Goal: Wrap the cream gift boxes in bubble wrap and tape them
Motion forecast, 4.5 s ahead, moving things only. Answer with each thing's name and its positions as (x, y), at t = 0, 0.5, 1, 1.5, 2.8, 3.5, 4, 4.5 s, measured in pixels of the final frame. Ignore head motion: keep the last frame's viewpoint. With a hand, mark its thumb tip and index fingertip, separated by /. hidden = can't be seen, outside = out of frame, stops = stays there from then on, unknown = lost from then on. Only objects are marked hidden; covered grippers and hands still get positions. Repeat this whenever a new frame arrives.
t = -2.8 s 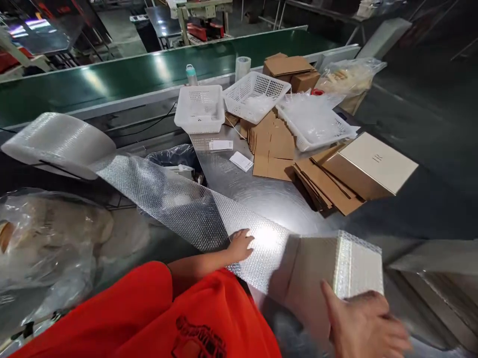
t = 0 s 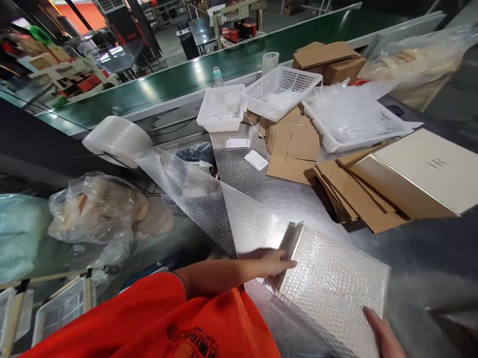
cream gift box in bubble wrap: (332, 286) (333, 290) (334, 277) (325, 277) (324, 273) (296, 266) (275, 260) (275, 246)
bubble wrap strip from roll: (220, 214) (221, 214) (217, 210) (216, 209) (215, 210) (211, 208) (195, 195) (196, 191)
left hand: (293, 263)/(289, 259) (277, 258)/(282, 249) (266, 270)/(275, 238) (266, 271)/(275, 238) (277, 255)/(278, 243) (284, 271)/(292, 256) (243, 227)/(245, 215) (243, 236)/(251, 225)
right hand: (362, 308)/(360, 304) (360, 310)/(363, 298) (295, 227)/(308, 219) (300, 233)/(302, 230) unknown

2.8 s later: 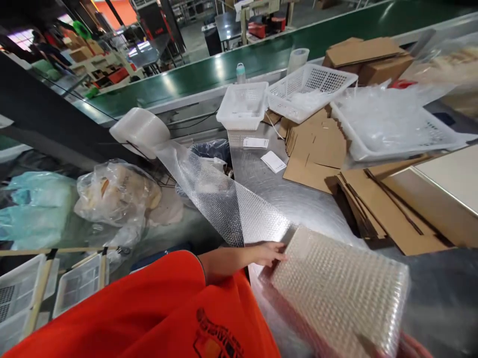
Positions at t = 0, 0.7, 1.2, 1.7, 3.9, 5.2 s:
cream gift box in bubble wrap: (340, 288) (310, 276) (288, 267) (289, 253) (318, 257) (301, 248)
bubble wrap strip from roll: (228, 207) (223, 204) (209, 190) (209, 187) (215, 185) (212, 183)
left hand: (289, 262)/(291, 250) (295, 279)/(304, 265) (254, 228)/(257, 216) (254, 238)/(263, 227) (246, 224)/(254, 205) (257, 225)/(267, 212)

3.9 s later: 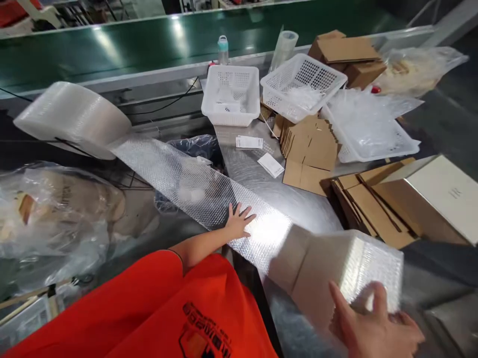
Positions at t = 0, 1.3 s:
cream gift box in bubble wrap: (350, 283) (320, 266)
left hand: (251, 238)/(256, 216) (263, 238)/(271, 222)
right hand: (333, 277)/(371, 284) (287, 245)/(292, 236)

